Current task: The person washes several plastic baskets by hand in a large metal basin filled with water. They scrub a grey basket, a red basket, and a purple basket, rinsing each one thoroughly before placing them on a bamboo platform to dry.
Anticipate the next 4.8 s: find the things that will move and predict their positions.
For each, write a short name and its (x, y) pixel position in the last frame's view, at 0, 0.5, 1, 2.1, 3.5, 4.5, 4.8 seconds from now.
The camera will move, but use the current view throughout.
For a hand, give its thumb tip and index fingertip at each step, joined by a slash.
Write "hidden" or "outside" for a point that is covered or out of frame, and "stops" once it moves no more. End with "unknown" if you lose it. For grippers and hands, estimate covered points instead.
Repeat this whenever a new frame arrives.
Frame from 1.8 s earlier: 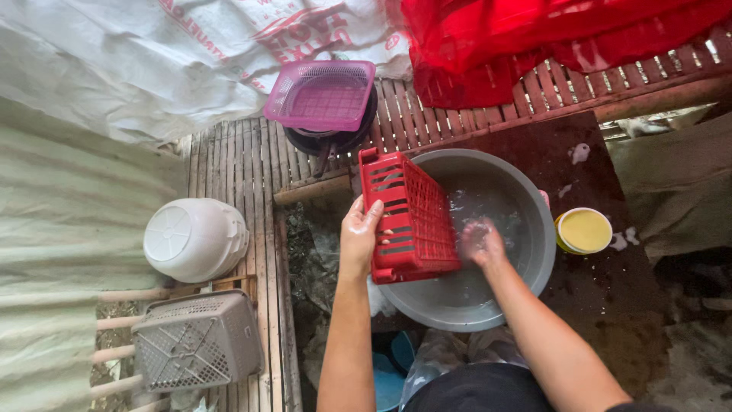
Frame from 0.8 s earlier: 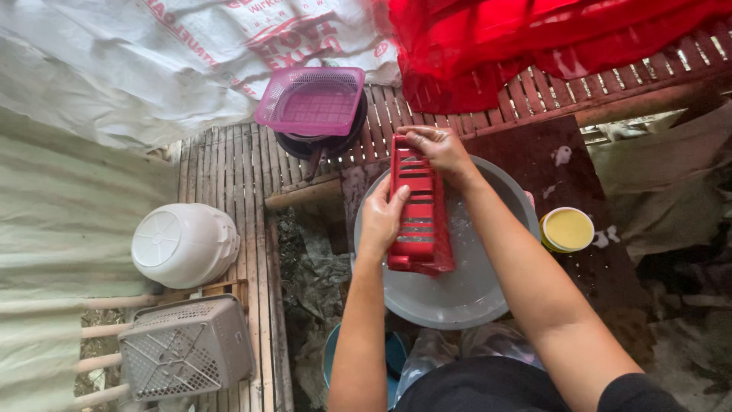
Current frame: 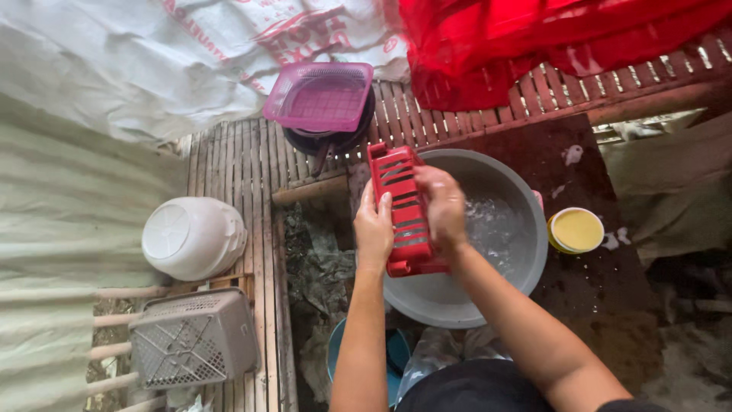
red plastic basket: (409, 212) (406, 214) (411, 221) (400, 201) (405, 203) (421, 217) (428, 233)
left hand: (387, 193)/(376, 175) (395, 194)/(374, 174) (379, 203)/(363, 183) (367, 175)/(365, 163) (373, 176)/(377, 165) (392, 176)/(392, 162) (399, 173)/(398, 150)
right hand: (433, 182)/(423, 180) (416, 190)/(412, 173) (471, 220)/(472, 212) (432, 253)/(434, 217) (414, 248)/(408, 186) (462, 178)/(457, 190) (398, 169)/(397, 161)

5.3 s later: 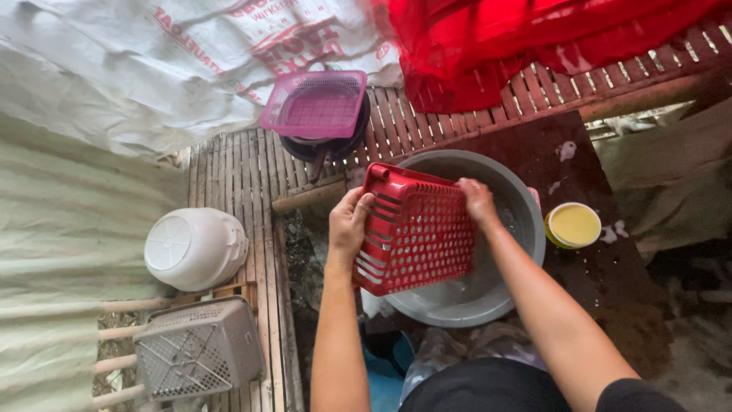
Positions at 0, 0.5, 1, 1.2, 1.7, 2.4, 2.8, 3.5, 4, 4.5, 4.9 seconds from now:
red plastic basket: (415, 230) (399, 220) (413, 206) (472, 199) (469, 206) (450, 191) (440, 180) (411, 197) (414, 193) (415, 195) (410, 203)
left hand: (369, 195)/(374, 188) (345, 188)/(353, 190) (393, 194)/(389, 167) (453, 201)/(474, 188) (445, 263)/(423, 246) (440, 221)/(435, 207) (366, 209)/(352, 206) (353, 212)/(341, 200) (348, 205)/(353, 193) (336, 208)/(355, 199) (329, 206)/(339, 195)
right hand: (465, 180)/(456, 184) (445, 210)/(443, 203) (464, 197)/(442, 205) (502, 164)/(463, 179) (459, 217)/(493, 155) (527, 235)/(503, 158) (518, 191)/(520, 176) (428, 205)/(416, 209) (368, 215)/(355, 213) (414, 234)/(408, 237) (485, 219)/(478, 217)

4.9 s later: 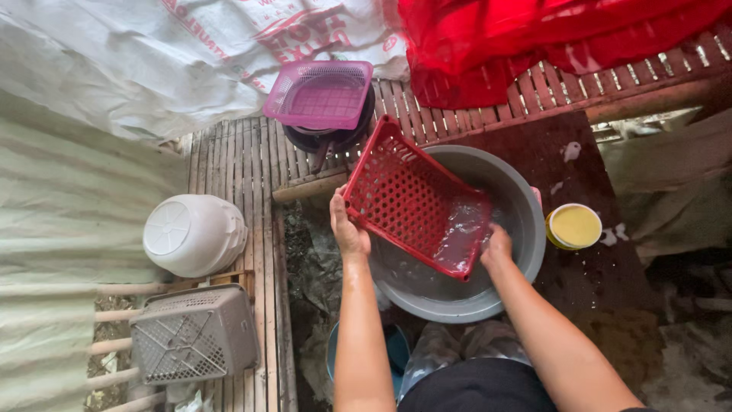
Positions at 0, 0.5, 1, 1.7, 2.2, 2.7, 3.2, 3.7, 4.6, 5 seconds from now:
red plastic basket: (416, 200) (403, 193) (420, 167) (425, 188) (429, 203) (401, 201) (401, 188) (407, 207) (426, 243) (422, 240)
left hand: (335, 201)/(345, 190) (356, 192)/(355, 191) (359, 179)/(374, 177) (395, 188)/(392, 190) (398, 199)/(379, 166) (376, 194)/(355, 163) (415, 199)/(374, 169) (406, 214)/(367, 186) (373, 256)/(353, 241) (363, 254)/(348, 235)
right hand: (491, 219)/(484, 216) (477, 220)/(475, 222) (363, 183)/(356, 185) (464, 96)/(452, 106) (488, 212)/(484, 211) (484, 211)/(483, 206) (403, 201)/(379, 207) (433, 213)/(432, 207) (424, 216)/(438, 205) (442, 223)/(450, 199)

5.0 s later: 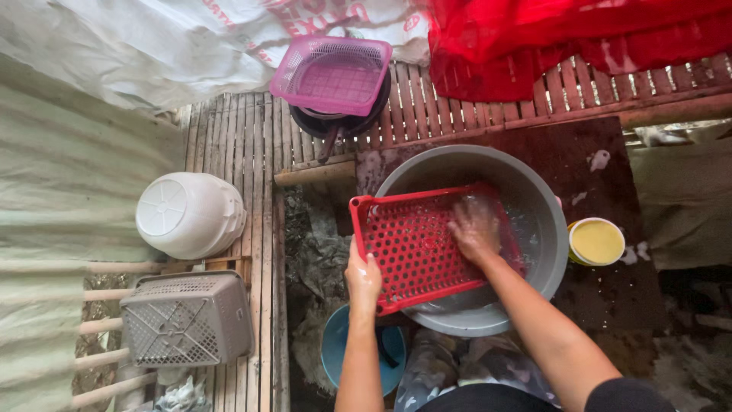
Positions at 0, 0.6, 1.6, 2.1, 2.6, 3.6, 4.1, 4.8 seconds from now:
red plastic basket: (432, 246) (490, 207) (500, 204) (504, 209) (496, 216) (430, 215) (415, 220) (423, 212)
left hand: (369, 256)/(354, 235) (407, 241)/(404, 231) (460, 213)/(447, 204) (495, 195)/(471, 188) (427, 219)/(415, 204) (354, 196)/(356, 191) (400, 190)/(362, 180) (424, 186)/(395, 156)
right hand: (453, 227)/(462, 202) (529, 174)/(526, 163) (545, 198)/(544, 153) (535, 200)/(546, 158) (548, 207)/(555, 168) (514, 206)/(520, 193) (463, 192)/(462, 199) (500, 203)/(494, 199)

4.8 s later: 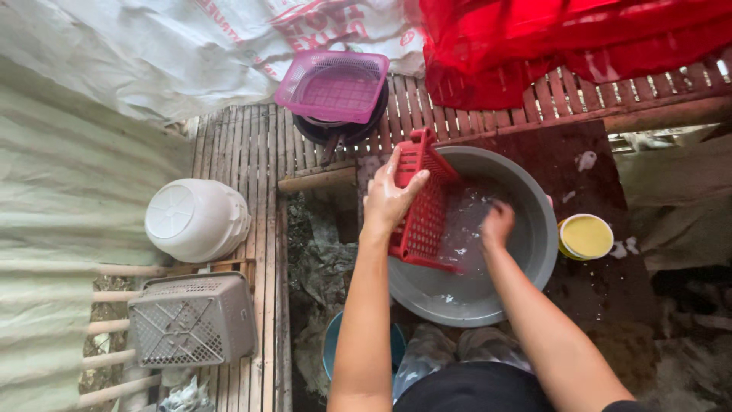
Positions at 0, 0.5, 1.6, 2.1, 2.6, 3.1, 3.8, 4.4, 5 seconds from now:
red plastic basket: (423, 204) (428, 217) (452, 180) (444, 202) (449, 208) (442, 199) (431, 191) (441, 188) (361, 184)
left hand: (423, 179)/(396, 152) (421, 181)/(404, 142) (466, 205)/(454, 130) (480, 236)/(520, 197) (385, 228)/(374, 217) (390, 223)/(403, 223) (396, 216)/(408, 221) (390, 220)/(404, 216) (332, 243)/(342, 229)
right hand: (497, 200)/(491, 197) (443, 164)/(430, 166) (491, 171)/(470, 171) (534, 156)/(484, 186) (503, 200)/(488, 177) (498, 195)/(487, 189) (436, 202)/(442, 168) (498, 185)/(486, 196) (480, 175)/(457, 184)

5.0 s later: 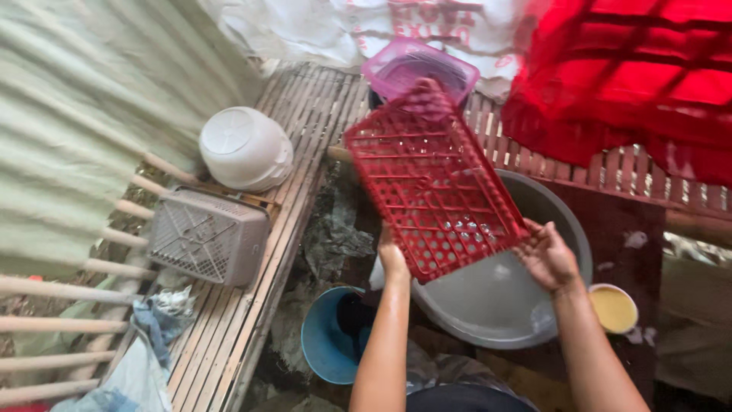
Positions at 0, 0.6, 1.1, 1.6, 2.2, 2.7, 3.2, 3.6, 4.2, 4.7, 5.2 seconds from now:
red plastic basket: (435, 183) (314, 193) (303, 190) (286, 179) (200, 215) (193, 229) (189, 238) (186, 240) (188, 233) (191, 232) (197, 237)
grey plastic basket: (209, 237) (209, 237) (204, 234) (173, 228) (170, 251) (185, 239) stops
left hand: (384, 223)/(397, 216) (282, 251)/(294, 242) (270, 271)/(270, 264) (237, 265)/(247, 254) (263, 268)/(271, 262) (267, 279)/(273, 279) (214, 290)/(221, 281) (203, 296)/(211, 288) (201, 273)/(207, 280) (204, 265)/(206, 267) (208, 273)/(210, 277)
right hand: (552, 223)/(524, 221) (384, 202)/(362, 199) (369, 192)/(349, 196) (350, 182)/(329, 184) (267, 195)/(244, 201) (251, 201)/(234, 205) (244, 216)/(254, 207) (243, 212)/(246, 207) (238, 222)/(243, 206) (251, 226)/(252, 202) (272, 223)/(273, 209)

